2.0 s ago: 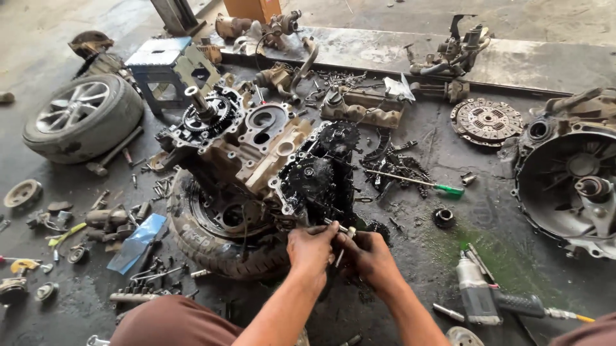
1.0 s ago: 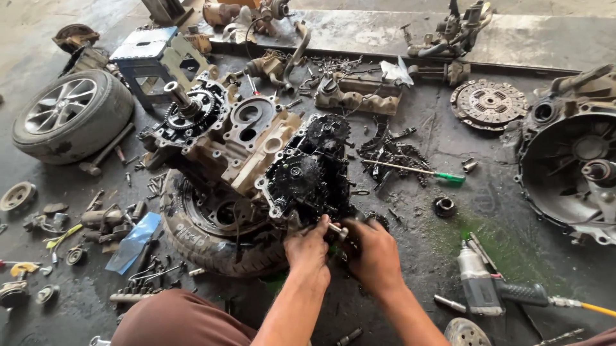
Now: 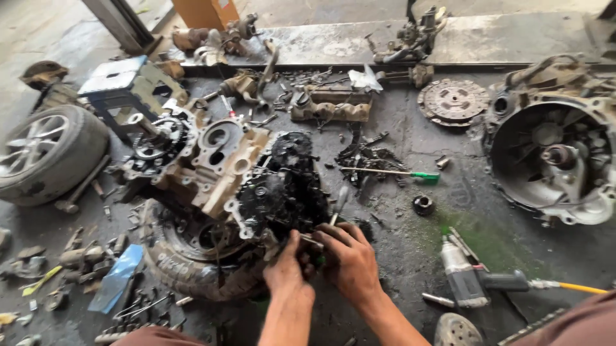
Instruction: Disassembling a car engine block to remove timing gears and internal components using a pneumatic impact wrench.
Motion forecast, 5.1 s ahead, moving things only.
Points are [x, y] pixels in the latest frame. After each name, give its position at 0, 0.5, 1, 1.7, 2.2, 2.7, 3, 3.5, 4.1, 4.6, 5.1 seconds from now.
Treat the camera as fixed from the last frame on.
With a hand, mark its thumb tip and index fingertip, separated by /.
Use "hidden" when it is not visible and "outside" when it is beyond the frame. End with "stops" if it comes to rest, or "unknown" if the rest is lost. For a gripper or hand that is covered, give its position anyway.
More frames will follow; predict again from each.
ratchet wrench with long socket: [321, 244] [367, 224] [359, 228] [343, 229] [330, 222] [371, 217] [392, 213] [391, 214] [363, 232] [320, 257] [320, 258]
left hand: [295, 230]/[294, 237] [288, 234]/[296, 232] [295, 232]/[298, 233] [299, 233]/[299, 235] [301, 232]/[303, 231] [299, 233]/[303, 235] [297, 233]/[302, 235] [299, 230]/[302, 237] [299, 231]/[302, 237] [270, 261]/[267, 273] [260, 248]/[257, 255]
right hand: [328, 255]/[320, 230] [352, 229]/[358, 220] [348, 233]/[353, 226] [322, 230]/[331, 217] [311, 224]/[319, 215] [349, 218]/[360, 212] [371, 209]/[378, 206] [372, 210]/[377, 207] [347, 222]/[348, 224] [295, 234]/[299, 245] [299, 236]/[303, 241]

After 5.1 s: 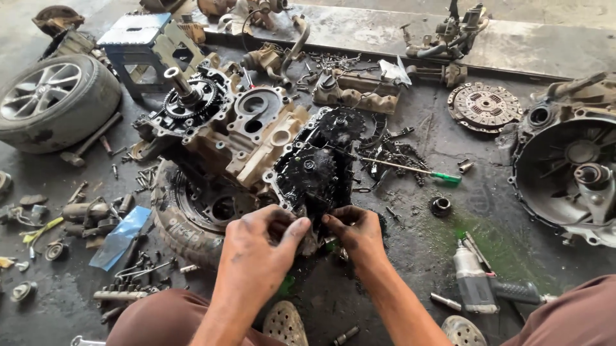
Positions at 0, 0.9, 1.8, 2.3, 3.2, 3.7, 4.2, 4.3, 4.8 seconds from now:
left hand: [301, 219]/[293, 226] [299, 224]/[282, 229] [305, 230]/[281, 233] [306, 238]/[279, 236] [310, 242]/[281, 236] [308, 248]/[281, 245] [311, 247]/[280, 241] [312, 246]/[279, 245] [312, 247]/[283, 240]
right hand: [325, 216]/[327, 222] [325, 215]/[325, 222] [329, 212]/[327, 227] [329, 213]/[326, 224] [329, 214]/[328, 224] [329, 214]/[330, 221] [337, 211]/[331, 224] [337, 211]/[332, 227] [331, 212]/[331, 226]

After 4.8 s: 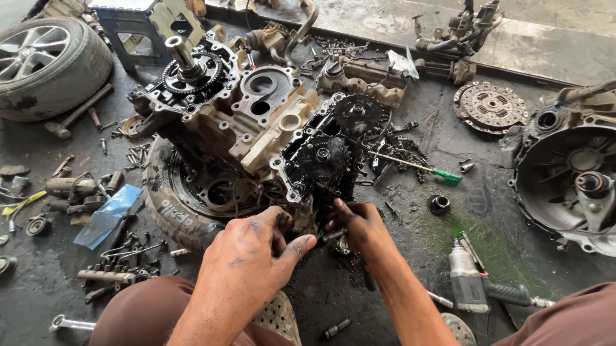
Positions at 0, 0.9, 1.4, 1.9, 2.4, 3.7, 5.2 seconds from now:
ratchet wrench with long socket: [351, 236] [350, 238] [347, 237] [349, 235] [363, 235] [400, 241] [409, 259]
left hand: [318, 239]/[286, 229] [319, 243]/[283, 235] [316, 244]/[282, 236] [319, 245]/[287, 229] [322, 244]/[287, 231] [307, 244]/[279, 226] [316, 253]/[283, 241]
right hand: [333, 203]/[331, 217] [334, 205]/[329, 216] [328, 215]/[333, 215] [334, 211]/[334, 213] [341, 218]/[344, 215] [388, 239]/[393, 239] [406, 262]/[414, 260]

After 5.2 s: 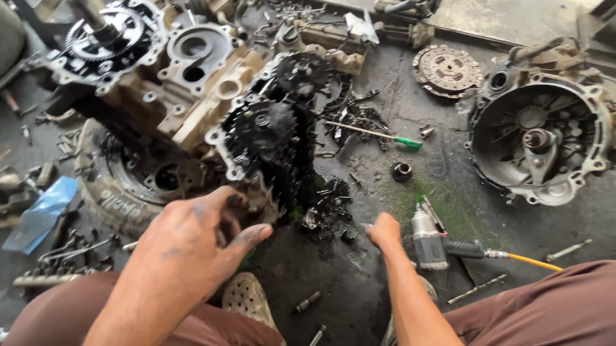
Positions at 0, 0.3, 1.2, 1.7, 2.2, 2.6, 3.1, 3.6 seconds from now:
ratchet wrench with long socket: [372, 228] [334, 178] [318, 187] [319, 168] [325, 170] [330, 166] [333, 171] [326, 176]
left hand: [269, 232]/[232, 224] [269, 234]/[228, 232] [320, 241]/[290, 229] [326, 200]/[316, 197] [336, 199]/[328, 200] [343, 178]/[336, 176] [331, 201]/[319, 208] [324, 193]/[319, 186]
right hand: [370, 231]/[377, 229] [320, 175]/[321, 171] [321, 150]/[324, 161] [325, 148]/[326, 162] [331, 151]/[327, 172] [336, 148]/[337, 164] [327, 173]/[325, 171] [338, 180]/[334, 161]

